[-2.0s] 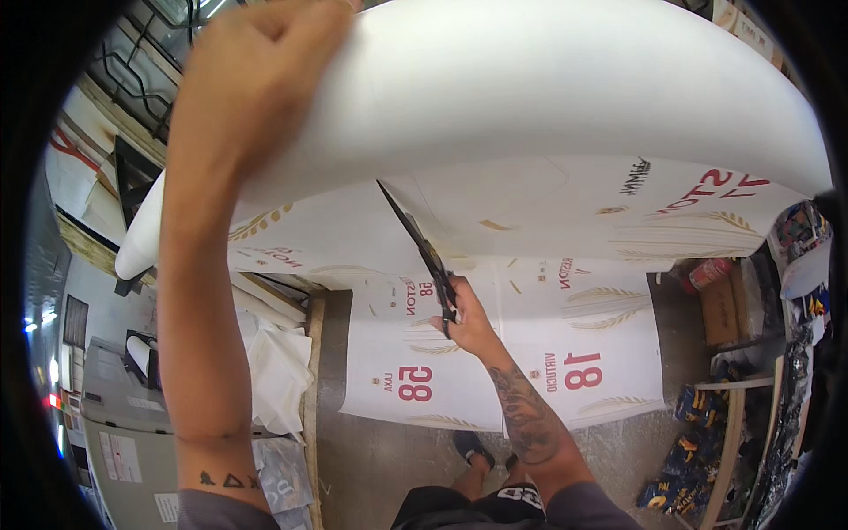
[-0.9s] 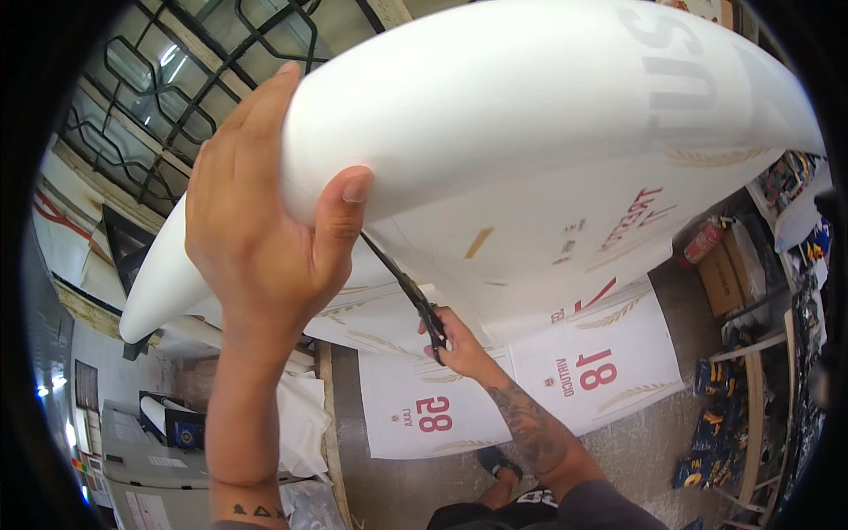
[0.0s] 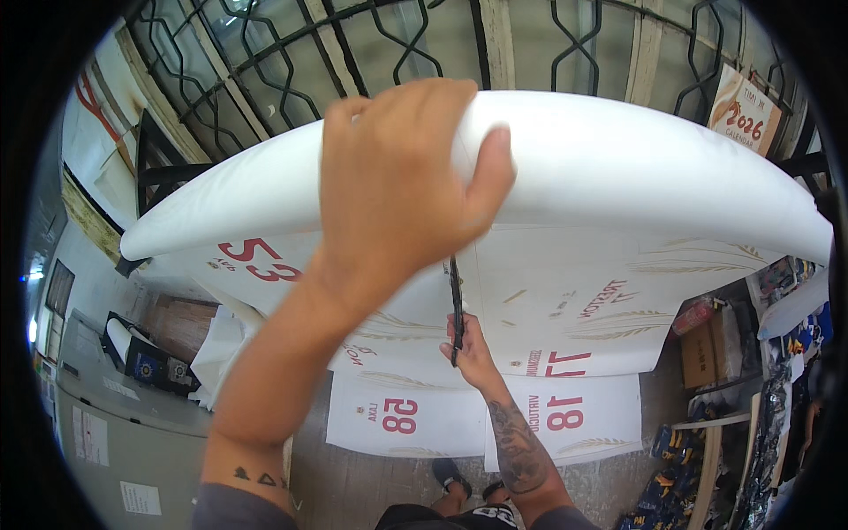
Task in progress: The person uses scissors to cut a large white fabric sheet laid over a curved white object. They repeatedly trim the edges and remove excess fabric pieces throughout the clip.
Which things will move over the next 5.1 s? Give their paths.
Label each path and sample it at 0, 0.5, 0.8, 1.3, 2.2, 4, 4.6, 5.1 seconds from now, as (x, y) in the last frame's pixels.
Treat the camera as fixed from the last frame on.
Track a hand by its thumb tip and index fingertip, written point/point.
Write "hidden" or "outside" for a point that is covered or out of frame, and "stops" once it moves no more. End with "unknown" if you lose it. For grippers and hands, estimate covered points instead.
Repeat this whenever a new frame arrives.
large roll of white printed sheet: (517, 159) (490, 159) (543, 150) (550, 155) (522, 153) (512, 156) (520, 144) (577, 159)
left hand: (498, 114)/(471, 63) (467, 44)/(436, 58) (479, 149)/(434, 87) (495, 162)/(454, 98) (500, 135)/(446, 81) (452, 172)/(441, 98) (453, 171)/(415, 93) (489, 123)/(449, 69)

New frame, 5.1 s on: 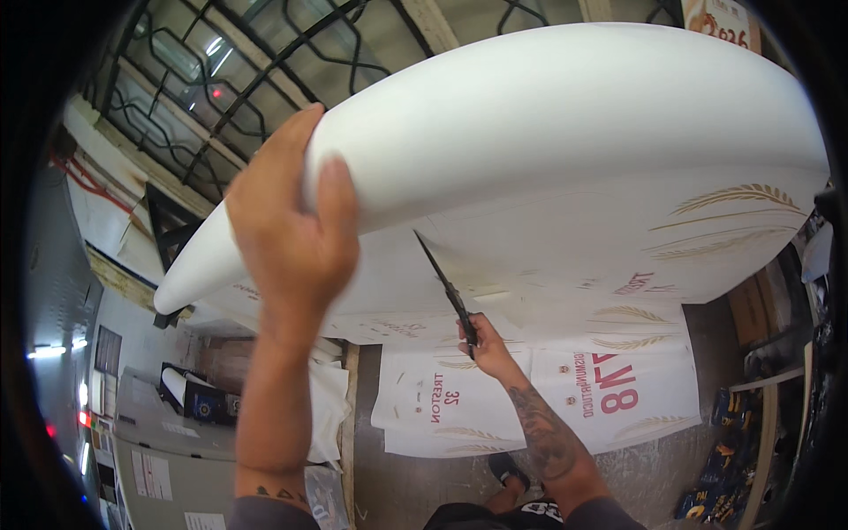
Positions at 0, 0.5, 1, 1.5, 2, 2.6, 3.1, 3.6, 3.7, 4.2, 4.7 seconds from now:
black scissors: (452, 294) (442, 286) (457, 309) (456, 309) (442, 301) (420, 291) (447, 303) (457, 317) (456, 305) (476, 357) (579, 499)
large roll of white printed sheet: (477, 126) (521, 98) (475, 114) (470, 107) (484, 115) (497, 111) (486, 137) (470, 136) (469, 134) (506, 111) (463, 135)
left hand: (343, 134)/(307, 95) (320, 98)/(311, 95) (328, 151)/(322, 113) (340, 102)/(333, 95) (396, 208)/(325, 134) (372, 181)/(338, 107) (352, 194)/(301, 125) (327, 124)/(298, 70) (364, 165)/(307, 98) (374, 173)/(318, 119) (478, 435)/(476, 424)
right hand: (449, 345)/(453, 315) (453, 341)/(456, 314) (474, 354)/(472, 330) (462, 353)/(467, 333) (452, 367)/(455, 337) (438, 354)/(445, 323) (445, 357)/(451, 329) (450, 361)/(455, 336) (451, 356)/(456, 333) (485, 401)/(484, 388) (589, 528)/(589, 521)

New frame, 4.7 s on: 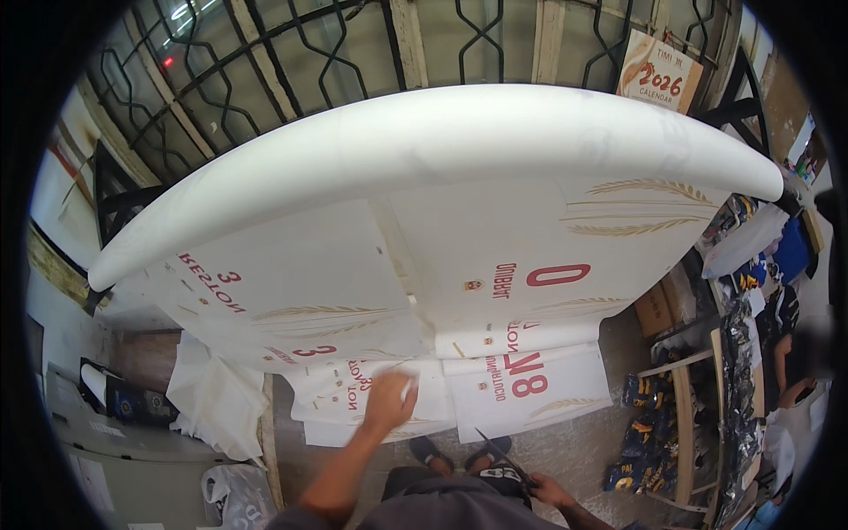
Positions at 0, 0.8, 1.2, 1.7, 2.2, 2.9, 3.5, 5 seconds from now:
black scissors: (509, 464) (363, 453) (240, 391) (195, 322) (186, 347) (183, 356) (296, 491) (411, 238)
large roll of white printed sheet: (431, 139) (431, 139) (431, 139) (413, 15) (395, 1) (377, 76) (377, 119) (434, 102)
left hand: (410, 393)/(407, 384) (339, 431)/(351, 428) (224, 368)/(229, 364) (175, 307)/(176, 305) (177, 320)/(180, 325) (174, 330)/(177, 332) (302, 451)/(305, 455) (320, 107)/(323, 93)
right hand: (525, 490)/(523, 485) (397, 472)/(390, 460) (426, 293)/(441, 260) (455, 273)/(453, 264) (441, 301)/(449, 307) (449, 284)/(454, 273) (440, 492)/(444, 482) (402, 300)/(405, 280)

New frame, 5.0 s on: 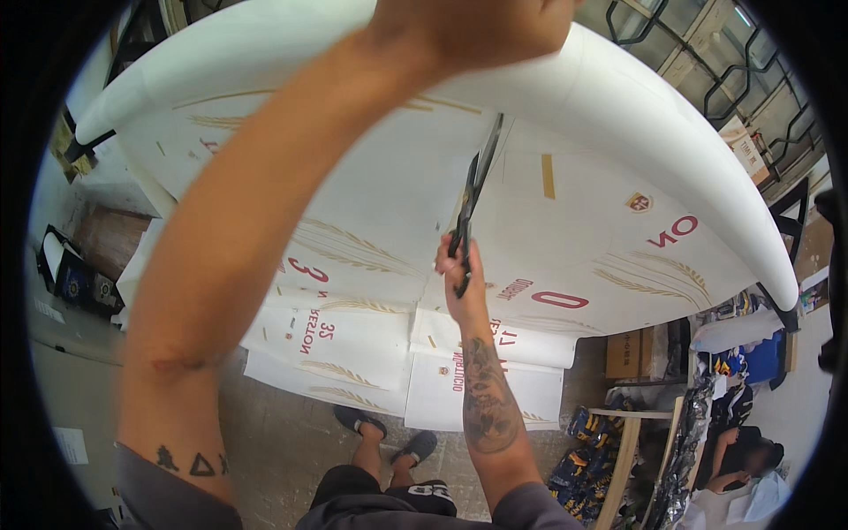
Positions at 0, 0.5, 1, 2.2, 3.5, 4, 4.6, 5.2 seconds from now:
black scissors: (470, 201) (461, 218) (451, 223) (436, 236) (405, 181) (429, 218) (417, 208) (415, 215)
large roll of white printed sheet: (523, 79) (518, 83) (505, 92) (513, 90) (555, 82) (513, 83) (507, 81) (506, 63)
left hand: (543, 6)/outside (545, 31)/(515, 6) (550, 66)/(522, 16) (573, 75)/(557, 20) (504, 6)/outside (534, 40)/outside outside outside
right hand: (435, 265)/(442, 243) (426, 285)/(437, 260) (424, 274)/(434, 249) (414, 287)/(427, 260) (398, 254)/(412, 222) (406, 268)/(419, 243) (397, 279)/(407, 253) (394, 282)/(409, 259)

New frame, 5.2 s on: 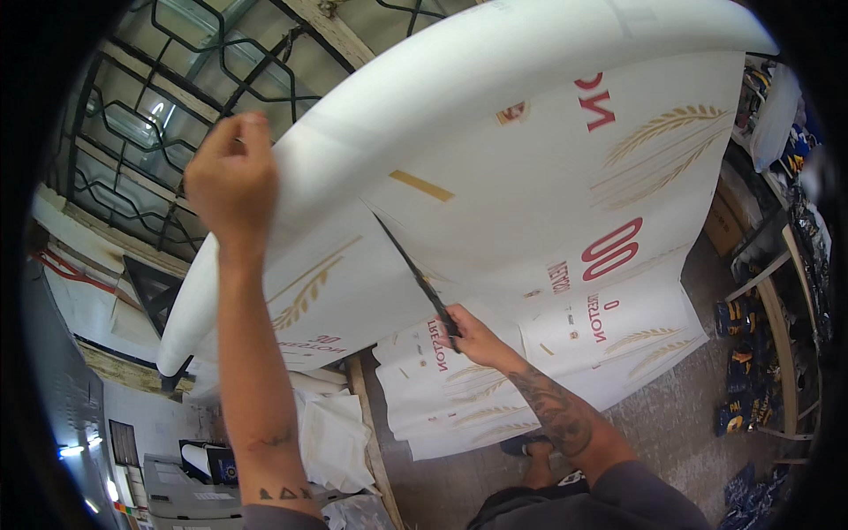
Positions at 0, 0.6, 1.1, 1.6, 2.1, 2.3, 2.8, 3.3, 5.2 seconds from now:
black scissors: (425, 285) (422, 274) (426, 277) (417, 260) (413, 257) (422, 263) (408, 261) (416, 264) (470, 264)
large roll of white printed sheet: (404, 99) (402, 108) (402, 97) (409, 96) (379, 115) (389, 105) (408, 89) (397, 96) (320, 162)
left hand: (278, 116)/(267, 112) (298, 112)/(292, 138) (300, 126)/(287, 128) (316, 156)/(287, 132) (308, 168)/(275, 130) (274, 137)/(281, 125) (326, 168)/(277, 131) (314, 173)/(270, 139) (316, 123)/(298, 145)
right hand: (444, 342)/(445, 317) (449, 336)/(445, 315) (444, 324)/(443, 304) (441, 314)/(439, 290) (432, 315)/(432, 289) (438, 316)/(438, 293) (429, 317)/(427, 292) (431, 321)/(432, 293) (484, 315)/(480, 292)

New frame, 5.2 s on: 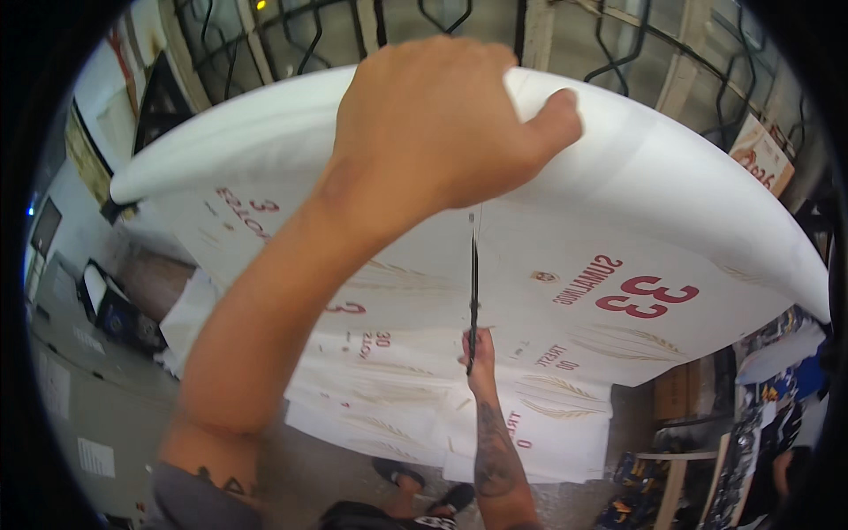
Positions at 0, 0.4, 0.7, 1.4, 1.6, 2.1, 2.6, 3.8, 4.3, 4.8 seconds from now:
black scissors: (474, 305) (479, 319) (479, 285) (468, 294) (472, 335) (475, 337) (481, 296) (437, 283) (446, 293) (447, 298)
large roll of white printed sheet: (504, 139) (545, 198) (610, 199) (525, 171) (523, 149) (507, 158) (464, 161) (646, 154) (641, 166) (601, 147)
left hand: (556, 105)/(487, 94) (581, 126)/(492, 124) (555, 129)/(495, 126) (547, 162)/(530, 75) (537, 72)/(477, 92) (487, 35)/(458, 67) outside/(496, 7) (509, 111)/(484, 54) (519, 167)/(544, 84) outside
right hand: (457, 358)/(466, 336) (460, 355)/(472, 343) (456, 333)/(469, 315) (446, 357)/(454, 337) (449, 384)/(458, 356) (460, 386)/(466, 368) (452, 367)/(464, 345) (423, 340)/(437, 313) (427, 352)/(442, 332) (430, 360)/(440, 339)

